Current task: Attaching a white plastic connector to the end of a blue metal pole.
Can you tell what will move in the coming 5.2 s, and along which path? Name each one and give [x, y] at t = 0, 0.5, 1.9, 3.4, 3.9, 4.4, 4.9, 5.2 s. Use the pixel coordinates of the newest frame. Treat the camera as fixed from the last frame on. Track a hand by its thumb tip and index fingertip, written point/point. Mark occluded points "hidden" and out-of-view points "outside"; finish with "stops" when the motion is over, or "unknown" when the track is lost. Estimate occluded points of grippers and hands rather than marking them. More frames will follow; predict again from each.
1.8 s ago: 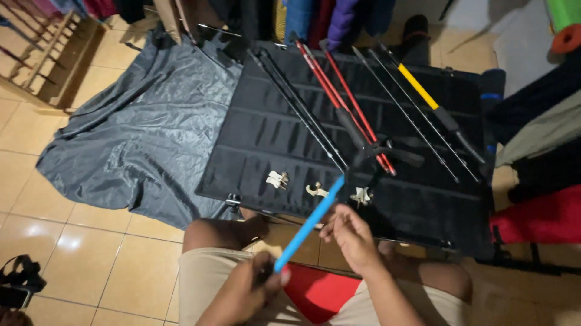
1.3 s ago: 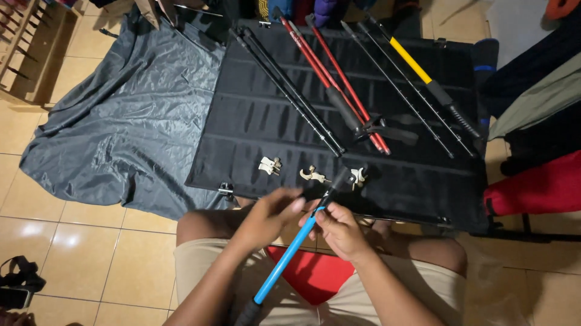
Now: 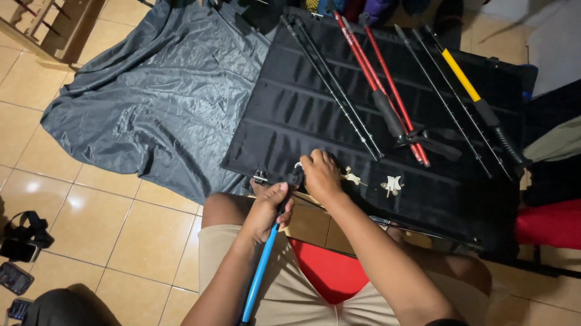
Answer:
blue trekking pole: [262, 264] [289, 264] [307, 278] [300, 275] [281, 265] [274, 261] [280, 265] [293, 276]
white plastic lever connector: [299, 166] [365, 171] [388, 192] [354, 195] [316, 182] [306, 181] [316, 184] [339, 195]
small thumb nut: hidden hidden [320, 159] [320, 159] [320, 159] [317, 154] [338, 182] [353, 203]
left hand: [286, 185]/[294, 190] [335, 192]/[335, 189] [361, 207]/[359, 195] [348, 189]/[354, 195] [312, 180]/[316, 188] [302, 176]/[306, 183] [312, 179]/[314, 184] [335, 190]/[336, 195]
right hand: [304, 170]/[306, 165] [360, 174]/[364, 172] [380, 199]/[390, 195] [358, 201]/[361, 191] [336, 174]/[335, 169] [321, 163]/[319, 162] [348, 167]/[347, 161] [361, 202]/[358, 193]

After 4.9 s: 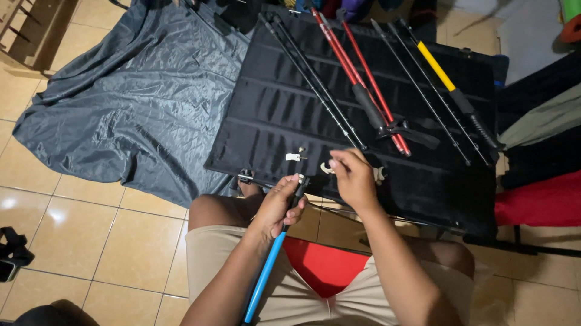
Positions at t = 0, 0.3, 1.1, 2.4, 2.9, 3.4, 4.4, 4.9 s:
blue trekking pole: [270, 263] [283, 272] [289, 289] stops
white plastic lever connector: [300, 179] [323, 188] [336, 199] stops
small thumb nut: [324, 177] [339, 196] [349, 211] [343, 207] stops
left hand: [297, 175]/[299, 180] [320, 185]/[322, 190] [332, 197]/[333, 199] stops
right hand: [332, 161]/[331, 155] [346, 195]/[344, 186] [351, 210]/[353, 205] [347, 205]/[350, 198] [340, 207]/[345, 198] [350, 203]/[350, 198] [350, 203]/[349, 198] [344, 206]/[344, 200]

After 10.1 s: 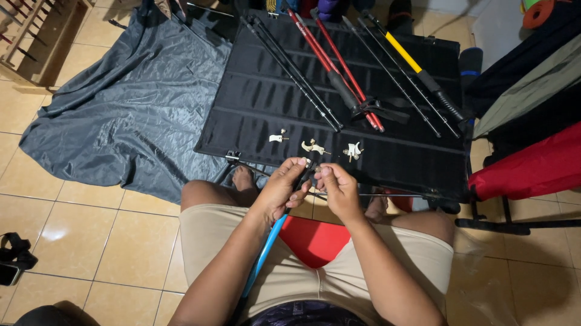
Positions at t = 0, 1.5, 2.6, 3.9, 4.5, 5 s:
white plastic lever connector: [307, 161] [304, 161] [301, 160] [301, 160] [302, 161] [290, 158]
small thumb nut: [319, 169] [317, 170] [318, 170] [317, 170] [315, 171] [305, 164]
left hand: [304, 160]/[305, 164] [305, 160]/[305, 161] [303, 160]/[303, 162] [306, 161]/[304, 161] [305, 161]/[304, 162] [293, 157]/[294, 159]
right hand: [326, 168]/[319, 166] [320, 172]/[320, 167] [326, 167]/[317, 169] [318, 173]/[318, 169] [317, 174]/[319, 169] [325, 153]/[320, 156]

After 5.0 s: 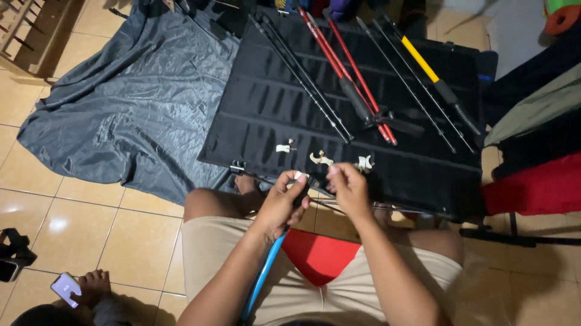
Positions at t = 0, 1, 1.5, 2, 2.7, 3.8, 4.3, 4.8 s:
blue trekking pole: [271, 258] [259, 227] [270, 235] [272, 234] [289, 232] stops
white plastic lever connector: [300, 176] [284, 158] [301, 167] [316, 170] [332, 179] stops
small thumb nut: [315, 183] [298, 165] hidden hidden [343, 194] stops
black pole section with clamp: [310, 80] [307, 71] [301, 70] [315, 69] [452, 91] [443, 88] [424, 104] [386, 141]
left hand: [304, 176]/[304, 176] [288, 158]/[287, 159] [305, 168]/[303, 168] [320, 175]/[317, 170] [334, 183]/[330, 184] stops
right hand: [335, 168]/[330, 170] [346, 133]/[350, 127] [335, 129]/[337, 123] [349, 131]/[346, 129] [361, 166]/[358, 163] [360, 170]/[351, 158] [341, 177]/[336, 174] [340, 179]/[336, 174]

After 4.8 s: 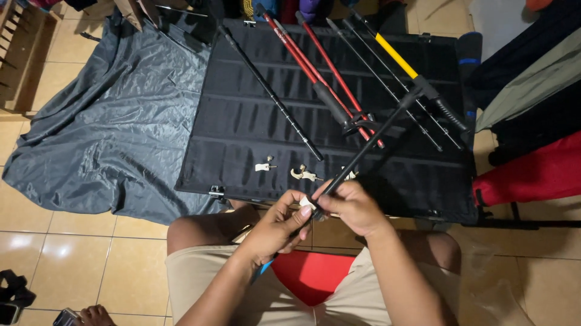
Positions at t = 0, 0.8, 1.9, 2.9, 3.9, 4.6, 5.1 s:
white plastic lever connector: [307, 204] [306, 203] [295, 180] [296, 180] [296, 180] [298, 184] [299, 184]
small thumb nut: [321, 216] [317, 215] hidden [312, 189] stops
black pole section with clamp: [359, 158] [333, 186] [310, 171] stops
left hand: [309, 207]/[309, 204] [308, 207]/[308, 203] [297, 184]/[298, 180] [299, 182]/[299, 177] [299, 183]/[298, 178] [289, 179]/[296, 179] [289, 180]/[295, 180]
right hand: [319, 199]/[315, 193] [370, 163]/[373, 140] [333, 184]/[333, 164] [306, 200]/[311, 186] [320, 185]/[311, 197] stops

